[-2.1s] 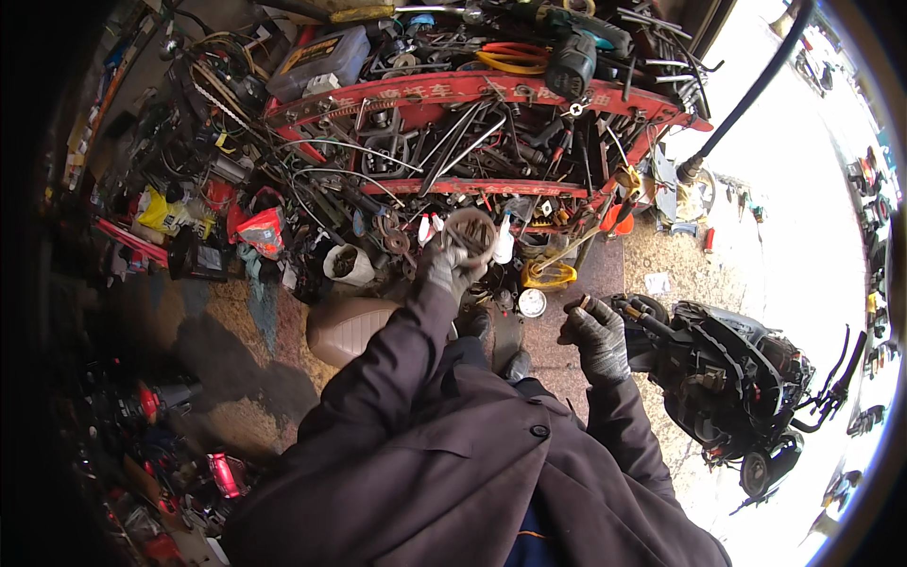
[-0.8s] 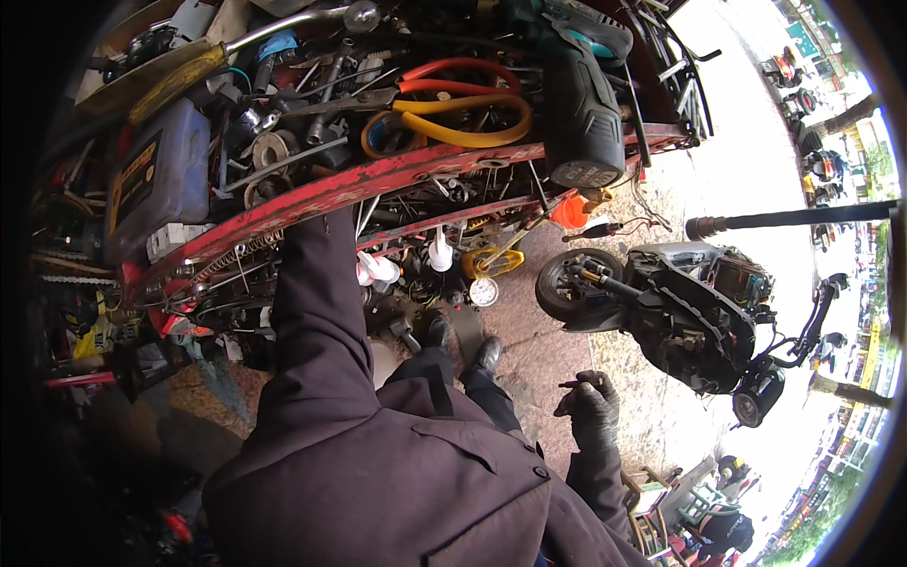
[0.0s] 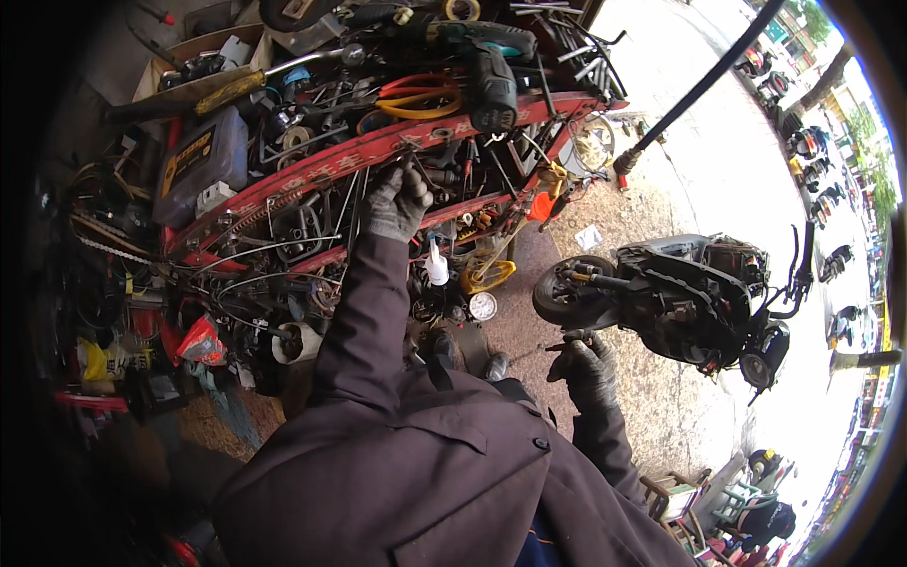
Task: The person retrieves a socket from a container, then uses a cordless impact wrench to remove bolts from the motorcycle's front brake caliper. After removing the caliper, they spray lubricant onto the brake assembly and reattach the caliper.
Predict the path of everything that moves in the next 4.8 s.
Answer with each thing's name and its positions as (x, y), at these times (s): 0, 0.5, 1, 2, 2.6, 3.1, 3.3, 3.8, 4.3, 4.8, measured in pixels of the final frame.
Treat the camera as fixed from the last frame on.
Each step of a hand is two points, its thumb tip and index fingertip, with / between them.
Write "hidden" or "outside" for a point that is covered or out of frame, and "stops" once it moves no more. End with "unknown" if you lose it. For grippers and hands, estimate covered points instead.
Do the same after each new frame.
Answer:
small orange-handled brush: (557, 347) (631, 381) (693, 451) (762, 466) (795, 428) (820, 362) (823, 337) (819, 283) (799, 230) (774, 192)
left hand: (390, 173)/(405, 160) (541, 315)/(537, 310) (689, 429)/(685, 431) (762, 460)/(759, 459) (795, 423)/(793, 422) (806, 335)/(803, 336) (804, 318)/(801, 319) (792, 273)/(792, 274) (764, 268)/(764, 268) (761, 228)/(761, 228)
right hand: (577, 344)/(567, 337) (639, 380)/(628, 377) (697, 459)/(694, 450) (764, 471)/(759, 469) (796, 433)/(791, 434) (822, 362)/(818, 366) (826, 340)/(821, 343) (824, 282)/(820, 288) (802, 225)/(801, 231) (776, 187)/(776, 191)

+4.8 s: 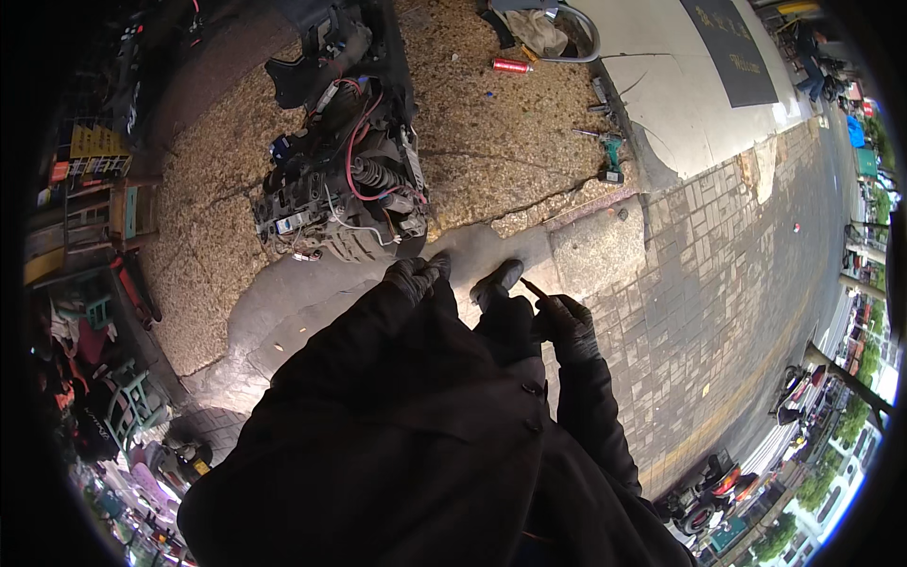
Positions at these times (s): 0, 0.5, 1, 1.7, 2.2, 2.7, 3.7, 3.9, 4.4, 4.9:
small orange-handled brush: (534, 289) (522, 197) (488, 202) (429, 188) (425, 199) (430, 191) (419, 208) stops
left hand: (430, 270)/(432, 274) (509, 209)/(516, 214) (489, 210)/(493, 208) (458, 206)/(457, 203) (491, 223)/(487, 223) (495, 226)/(489, 226) stops
right hand: (553, 299)/(540, 304) (538, 194)/(540, 206) (501, 202)/(506, 209) (437, 185)/(445, 188) (431, 196)/(440, 197) (435, 188)/(445, 189) (424, 205)/(433, 205) stops

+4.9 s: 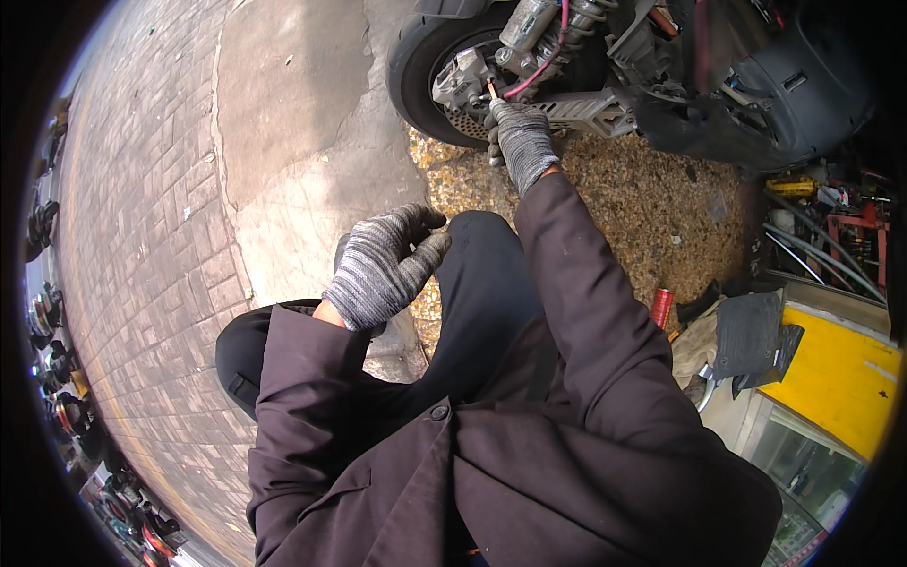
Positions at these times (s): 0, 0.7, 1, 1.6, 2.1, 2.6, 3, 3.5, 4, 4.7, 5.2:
small orange-handled brush: (492, 91) (464, 125) (463, 124) (488, 130) (486, 142) (503, 131) (487, 125) (413, 193) (408, 184) (394, 185) hidden
left hand: (443, 240)/(435, 224) (446, 245)/(438, 231) (443, 247)/(434, 230) (446, 246)/(439, 231) (451, 255)/(441, 236) (462, 252)/(453, 235) (455, 224)/(448, 205) (390, 163)/(396, 162) (390, 157)/(397, 165) (376, 140)/(391, 148) (464, 129)/(467, 146)
right hand: (492, 102)/(488, 121) (466, 135)/(463, 153) (462, 134)/(458, 152) (488, 139)/(483, 156) (487, 153)/(480, 170) (507, 145)/(500, 161) (493, 138)/(489, 153) (418, 209)/(427, 222) (423, 202)/(428, 219) (468, 191)/(465, 205) (591, 267)/(585, 273)

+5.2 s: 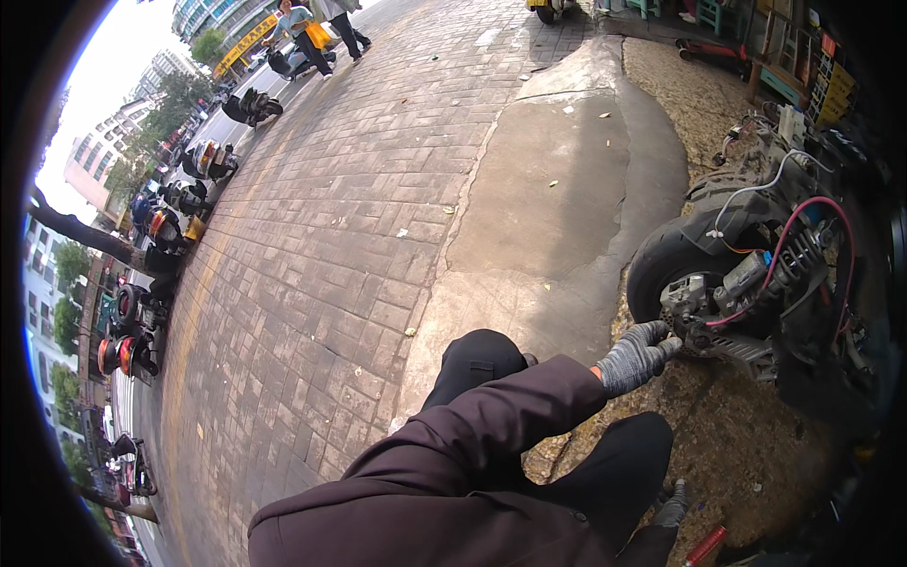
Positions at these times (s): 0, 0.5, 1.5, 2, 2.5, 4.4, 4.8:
small orange-handled brush: hidden hidden (667, 383) (644, 374) (626, 390) hidden hidden
long steel bolt: hidden hidden hidden (661, 388) (708, 354) hidden hidden
left hand: (681, 340)/(674, 351) (680, 338)/(679, 346) (672, 368)/(673, 371) (646, 345)/(648, 349) (628, 363)/(632, 369) (690, 353)/(694, 364) (689, 333)/(688, 343)
right hand: (684, 481)/(676, 484) (590, 531)/(592, 533) (647, 391)/(655, 389) (650, 396)/(649, 390) (704, 352)/(701, 355) outside outside

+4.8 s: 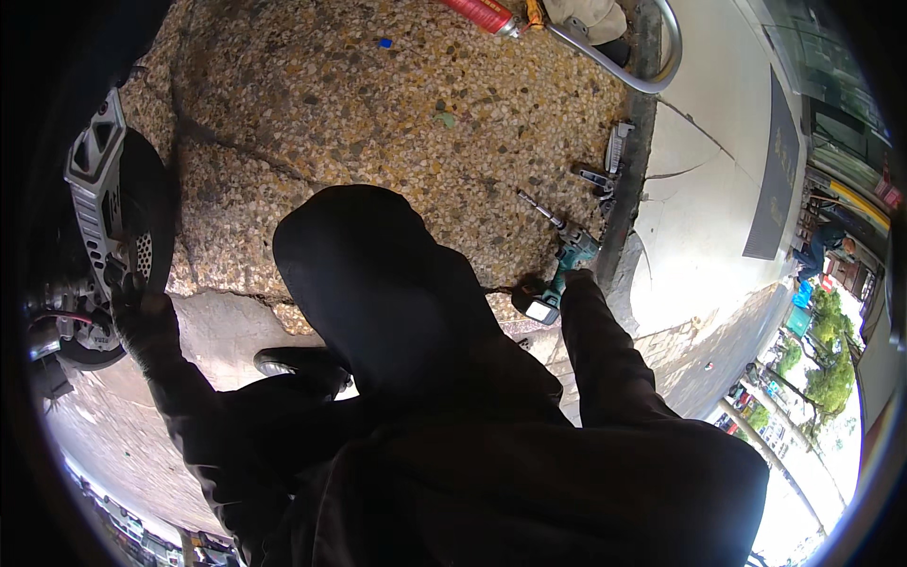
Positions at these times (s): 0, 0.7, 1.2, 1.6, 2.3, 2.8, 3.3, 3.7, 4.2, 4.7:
green cordless impact wrench: (570, 257) (535, 169) (288, 141) (242, 177) (226, 298) (230, 314) (268, 284) (269, 283) (276, 278) (254, 269)
metal socket attachment: (526, 198) (470, 126) (175, 239) (167, 280) (145, 289) (144, 282) (156, 259) (153, 257) (195, 237) hidden
left hand: (118, 289)/(128, 276) (302, 181)/(307, 182) (180, 231)/(178, 236) (163, 270)/(168, 278) (137, 301)/(137, 301) (141, 292)/(141, 293) (152, 266)/(154, 267) (156, 262)/(157, 265) (208, 237)/(209, 236) (210, 226)/(221, 220)
right hand: (566, 253)/(566, 261) (532, 167)/(527, 171) (312, 161)/(293, 146) (279, 201)/(258, 184) (250, 313)/(240, 271) (250, 325)/(243, 290) (279, 296)/(276, 269) (280, 298)/(277, 268) (282, 290)/(280, 259) (257, 280)/(254, 246)

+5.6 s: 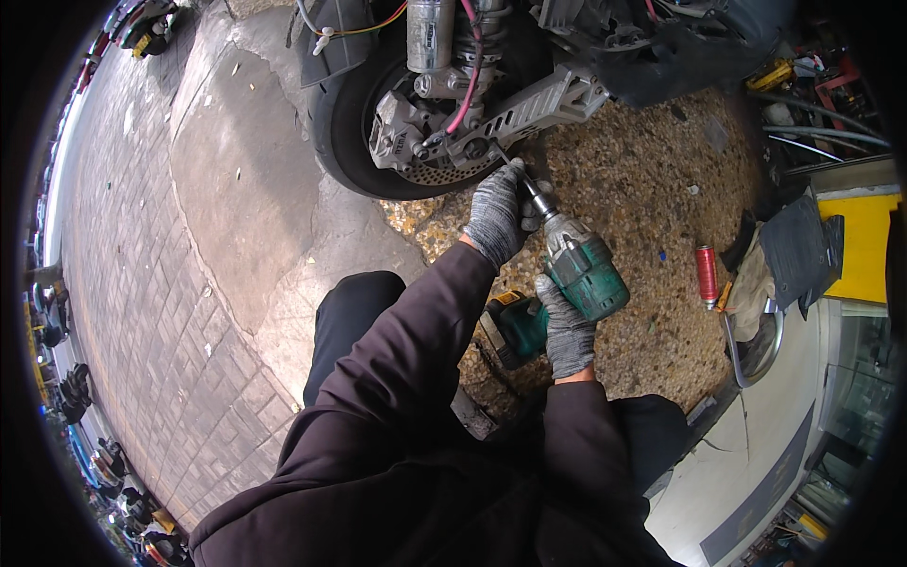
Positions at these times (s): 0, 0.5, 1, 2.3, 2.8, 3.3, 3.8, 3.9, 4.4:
green cordless impact wrench: (574, 274) (567, 276) (561, 260) stops
left hand: (517, 163)/(532, 173) (510, 164)/(528, 172) (504, 154)/(518, 160) stops
right hand: (541, 278)/(557, 257) (532, 283)/(544, 255) (522, 267)/(538, 247) (520, 269)/(532, 252) (519, 271)/(531, 259) stops

